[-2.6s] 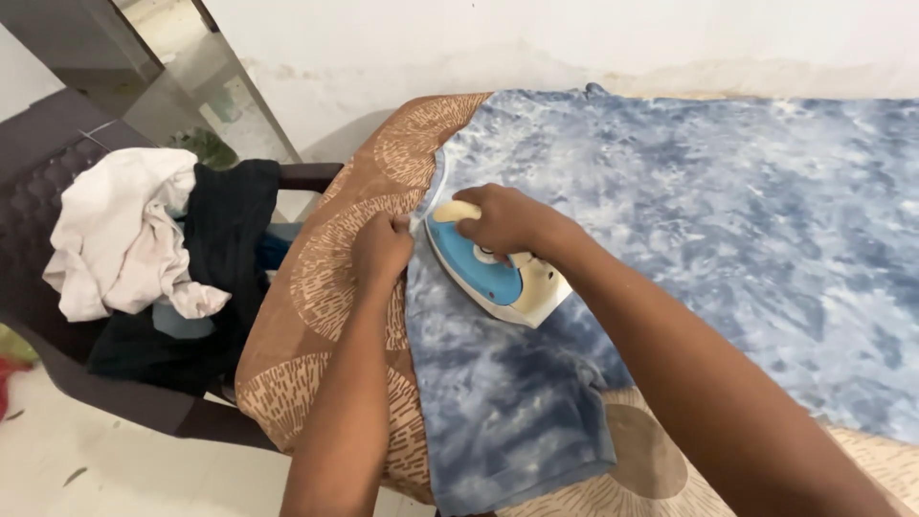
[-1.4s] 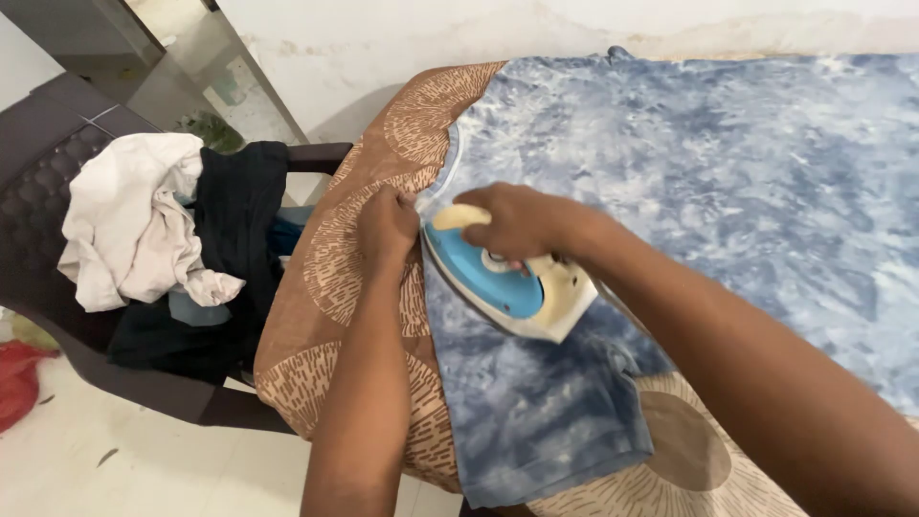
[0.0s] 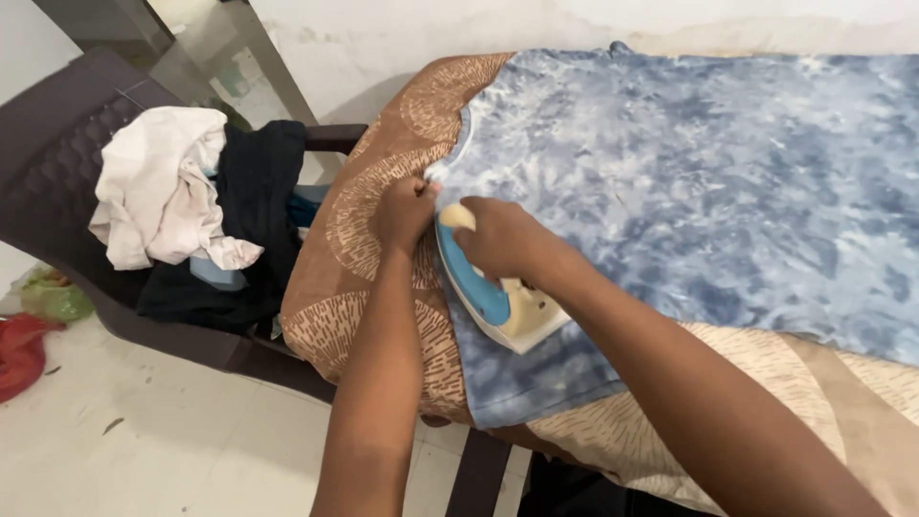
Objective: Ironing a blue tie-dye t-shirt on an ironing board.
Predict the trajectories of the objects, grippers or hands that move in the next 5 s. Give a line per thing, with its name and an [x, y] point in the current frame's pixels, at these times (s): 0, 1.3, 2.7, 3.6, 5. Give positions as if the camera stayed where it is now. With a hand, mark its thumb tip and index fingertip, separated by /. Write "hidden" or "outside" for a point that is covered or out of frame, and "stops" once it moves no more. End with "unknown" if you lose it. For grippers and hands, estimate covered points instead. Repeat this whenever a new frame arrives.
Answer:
blue and cream iron: [497, 287] [517, 357] [528, 365] [533, 351] [574, 307]
left hand: [438, 187]/[426, 197] [441, 194]/[429, 201] [446, 208]/[448, 203] [456, 319]/[451, 270] [462, 322]/[456, 273]
right hand: [454, 232]/[458, 210] [481, 318]/[479, 273] [482, 315]/[489, 274] [497, 291]/[509, 257] [544, 250]/[553, 222]

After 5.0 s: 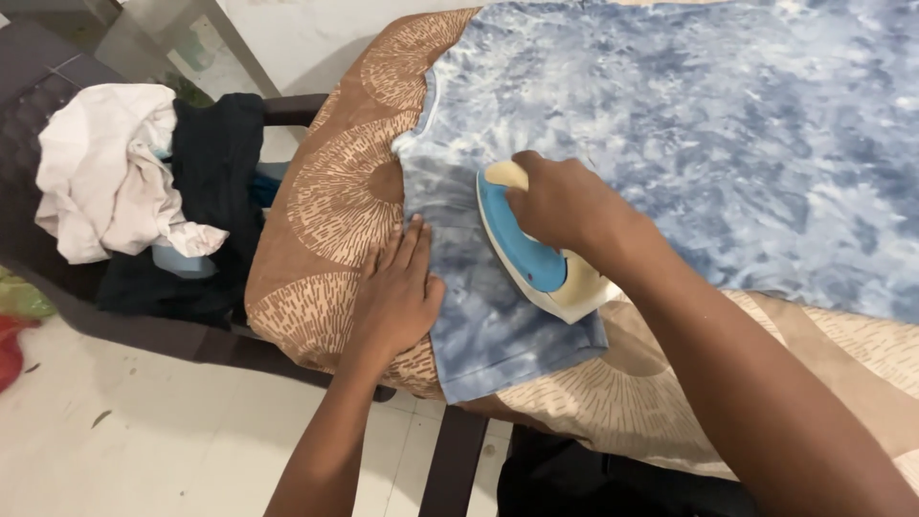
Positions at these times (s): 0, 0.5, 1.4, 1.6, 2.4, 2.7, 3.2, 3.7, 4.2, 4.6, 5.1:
blue and cream iron: [541, 247] [554, 216] [557, 216] [552, 205] [550, 192] [562, 196] [596, 199] [625, 205] [656, 202] [711, 244] [774, 271]
left hand: [432, 273]/[423, 223] [476, 214]/[473, 171] [490, 205]/[480, 169] [488, 197]/[481, 185] [475, 174]/[472, 144] [477, 172]/[473, 145] [481, 174]/[471, 146] [484, 175]/[471, 146] [488, 175]/[471, 147] [488, 177]/[472, 148] [492, 182]/[478, 154]
right hand: [508, 191]/[517, 162] [523, 161]/[534, 140] [534, 158]/[544, 129] [532, 150]/[542, 126] [531, 139]/[539, 115] [539, 143]/[543, 117] [570, 151]/[570, 117] [603, 152]/[607, 117] [630, 149]/[635, 116] [685, 188]/[683, 146] [750, 214]/[748, 170]

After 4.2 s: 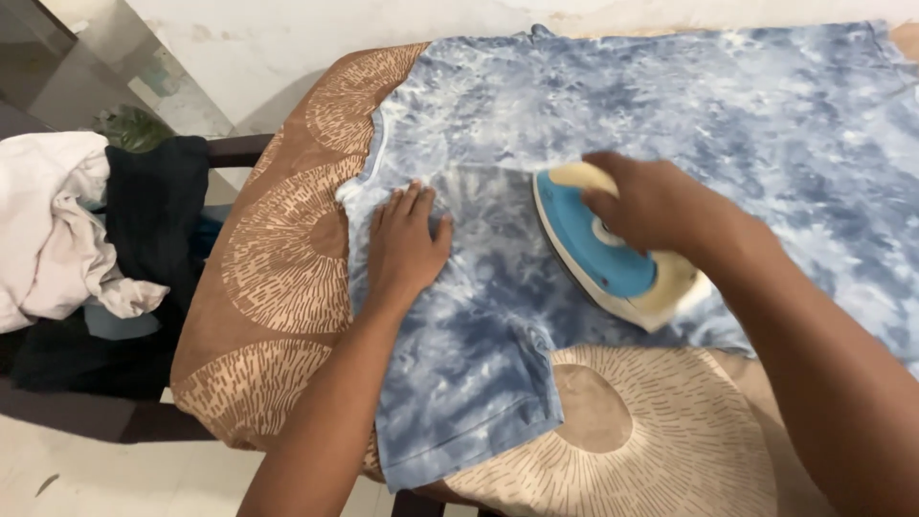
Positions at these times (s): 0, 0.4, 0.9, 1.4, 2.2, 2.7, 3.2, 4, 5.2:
blue and cream iron: [615, 247] [672, 290] [736, 317] [726, 294] [726, 294] [726, 294] [823, 277] [547, 220] [900, 164]
left hand: [445, 218]/[427, 188] [445, 220]/[428, 189] [449, 225]/[434, 195] [636, 286]/[634, 268] [677, 365]/[668, 354] [656, 311]/[668, 300] [572, 252]/[565, 206] [473, 160]/[476, 133] [506, 191]/[496, 160]
right hand: [582, 199]/[587, 162] [639, 239]/[637, 192] [706, 267]/[703, 217] outside outside [785, 244]/[811, 204] [835, 238]/[847, 175] [541, 163]/[552, 122] outside

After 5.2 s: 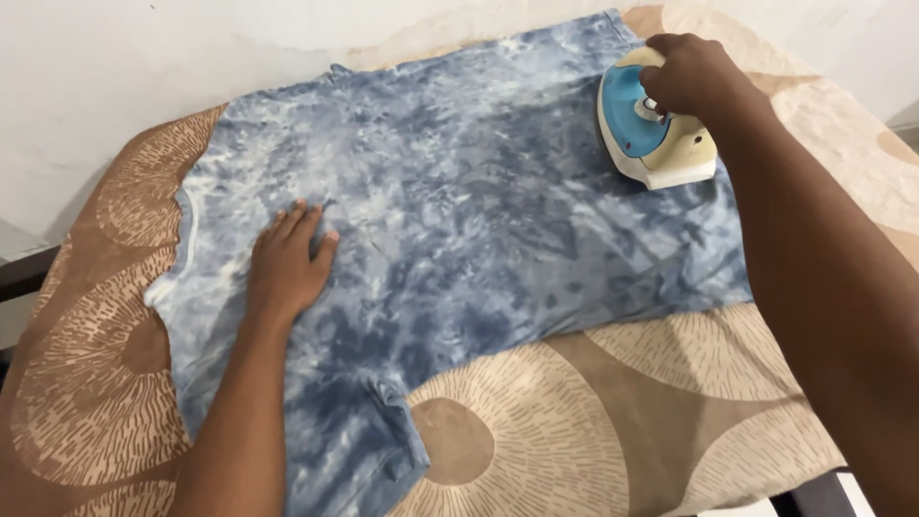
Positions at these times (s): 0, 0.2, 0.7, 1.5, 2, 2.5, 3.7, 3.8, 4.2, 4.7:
blue and cream iron: [653, 125] [647, 112] [701, 185] [649, 77] [753, 185] [756, 188] [793, 182] [781, 176] [460, 128] [434, 138]
left hand: [332, 236]/[315, 207] [332, 234]/[315, 205] [329, 239]/[313, 208] [337, 239]/[322, 209] [333, 239]/[318, 209] [519, 298]/[521, 265] [462, 210]/[469, 186] [377, 195]/[374, 170] [326, 194]/[310, 166] [312, 197]/[294, 171]
right hand: [650, 78]/[652, 41] [646, 67]/[648, 33] [690, 141]/[698, 98] [646, 39]/[656, 44] [746, 145]/[754, 101] [752, 150]/[758, 106] [783, 146]/[805, 103] [765, 137]/[786, 92] [421, 86]/[436, 38] [413, 92]/[408, 64]

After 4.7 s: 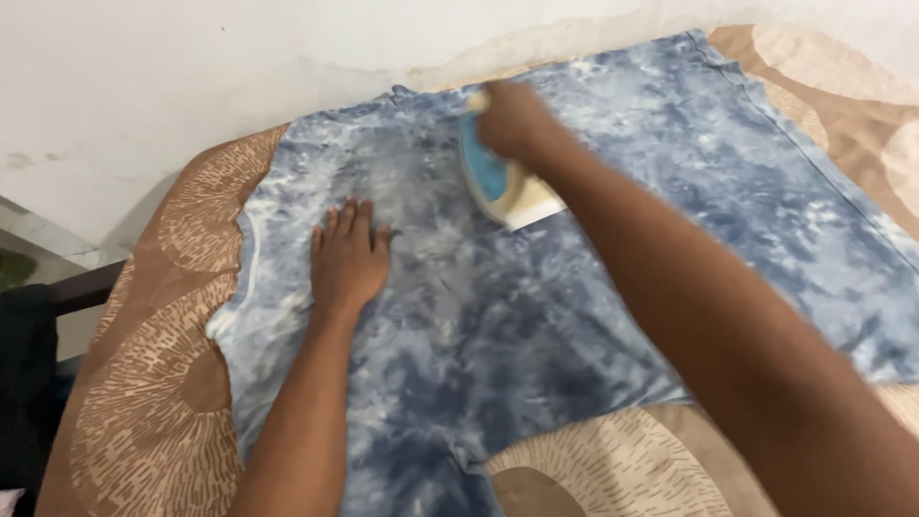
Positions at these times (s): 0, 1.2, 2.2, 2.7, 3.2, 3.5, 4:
blue and cream iron: [507, 165] [418, 154] [737, 61] [572, 129] [427, 237] [551, 193] [818, 151]
right hand: [492, 119]/[486, 88] [397, 105]/[398, 72] [745, 25]/outside [541, 81]/[563, 37] [402, 184]/[410, 170] [542, 137]/[544, 117] [826, 92]/[856, 57]

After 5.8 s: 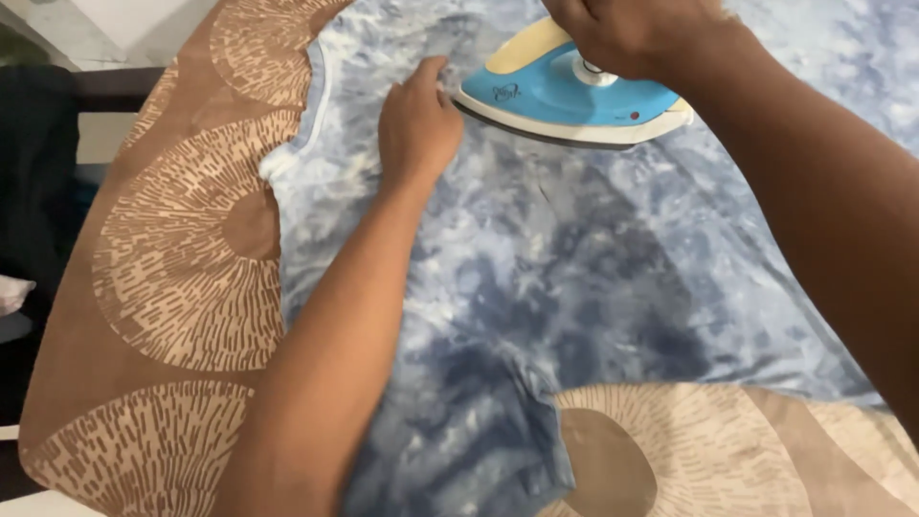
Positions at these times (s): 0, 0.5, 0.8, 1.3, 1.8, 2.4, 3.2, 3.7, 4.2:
blue and cream iron: hidden [616, 182] [641, 236] [667, 316] [666, 164] [655, 36] outside [679, 28] [739, 152]
left hand: [440, 92]/[440, 58] [449, 101]/[446, 71] [452, 104]/[447, 74] [468, 104]/[466, 70] [506, 122]/[510, 85] [514, 122]/[507, 84] stops

